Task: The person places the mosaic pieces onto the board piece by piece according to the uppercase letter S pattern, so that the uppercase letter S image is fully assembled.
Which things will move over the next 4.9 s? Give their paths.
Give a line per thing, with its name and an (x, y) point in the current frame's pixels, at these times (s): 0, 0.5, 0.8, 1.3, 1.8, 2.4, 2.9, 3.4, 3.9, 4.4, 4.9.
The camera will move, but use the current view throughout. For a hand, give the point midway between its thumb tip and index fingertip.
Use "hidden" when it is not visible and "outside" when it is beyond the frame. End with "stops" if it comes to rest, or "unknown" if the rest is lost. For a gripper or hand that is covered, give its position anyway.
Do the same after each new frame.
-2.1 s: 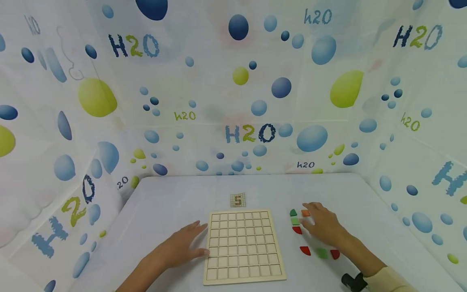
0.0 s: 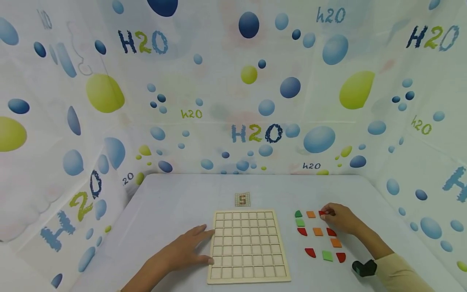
red quarter-circle tile: (323, 213) (311, 209) (293, 211) (264, 220) (255, 221) stops
right hand: (316, 216) (303, 213) (286, 214) (258, 222) (248, 224) (246, 225) (251, 224) (287, 204) (308, 211) (303, 215) (302, 215)

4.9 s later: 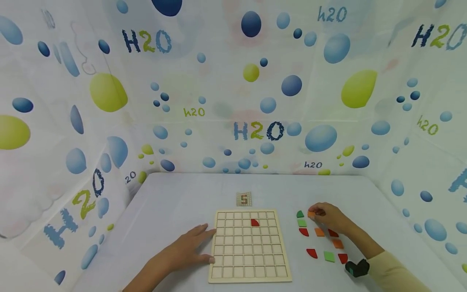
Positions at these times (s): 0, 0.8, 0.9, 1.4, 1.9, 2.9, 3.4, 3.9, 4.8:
orange square tile: (312, 213) (283, 211) (277, 212) (254, 219) (247, 222) stops
right hand: (304, 215) (277, 211) (271, 212) (248, 218) (240, 223) (244, 223) (285, 206) (295, 211) (294, 214)

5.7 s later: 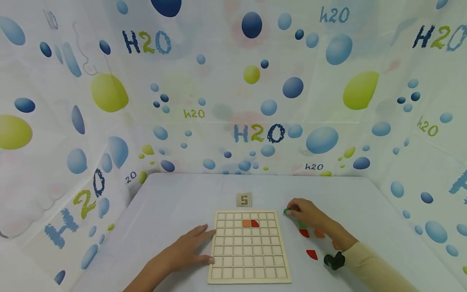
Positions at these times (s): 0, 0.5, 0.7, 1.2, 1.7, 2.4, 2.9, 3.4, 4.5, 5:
dark green quarter-circle tile: (287, 212) (258, 214) (249, 215) (239, 218) (238, 223) stops
right hand: (281, 212) (253, 214) (243, 215) (232, 220) (231, 224) (232, 226) (243, 219) (282, 205) (294, 223) (293, 223)

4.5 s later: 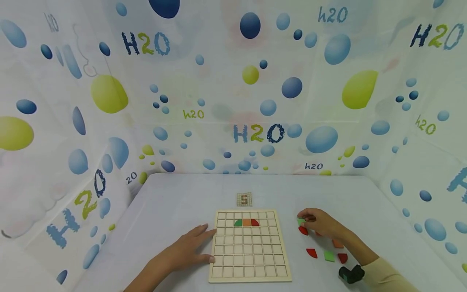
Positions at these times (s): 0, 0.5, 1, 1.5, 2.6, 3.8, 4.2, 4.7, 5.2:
light green square tile: (301, 221) (301, 221) (301, 220) (293, 218) (244, 226) (237, 229) stops
right hand: (293, 222) (293, 222) (293, 222) (285, 218) (236, 227) (231, 234) (232, 234) (257, 222) (294, 220)

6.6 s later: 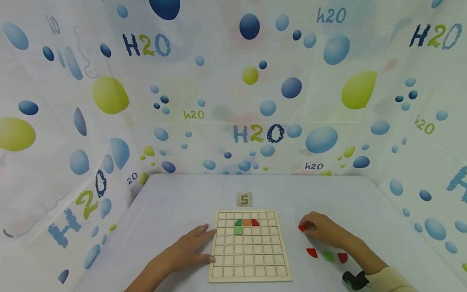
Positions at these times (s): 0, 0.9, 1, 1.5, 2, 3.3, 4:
red quarter-circle tile: (303, 228) (260, 228) (254, 231) (239, 238) stops
right hand: (296, 231) (254, 231) (248, 234) (233, 243) (231, 243) (252, 232) (307, 227)

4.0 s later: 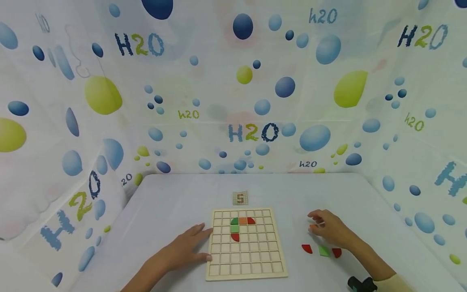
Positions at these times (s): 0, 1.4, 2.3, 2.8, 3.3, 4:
orange square tile: hidden (307, 227) (254, 231) (243, 236) stops
right hand: (302, 224) (299, 228) (247, 233) (235, 239) (237, 242) (288, 218)

